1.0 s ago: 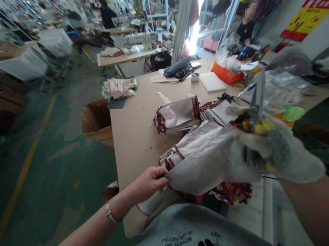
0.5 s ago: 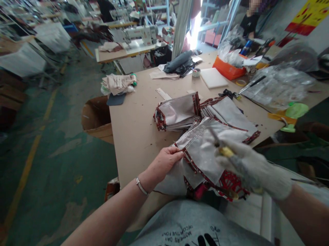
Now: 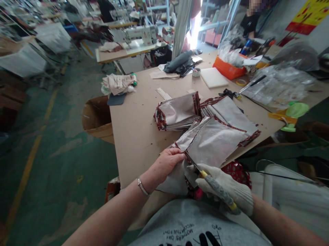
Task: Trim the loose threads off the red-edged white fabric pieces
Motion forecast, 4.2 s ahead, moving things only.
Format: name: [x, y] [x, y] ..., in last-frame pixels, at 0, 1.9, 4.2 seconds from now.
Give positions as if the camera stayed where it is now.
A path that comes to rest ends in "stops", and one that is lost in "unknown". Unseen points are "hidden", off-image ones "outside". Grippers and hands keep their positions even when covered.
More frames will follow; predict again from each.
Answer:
red-edged white fabric piece: [214, 145] [208, 142] [210, 140]

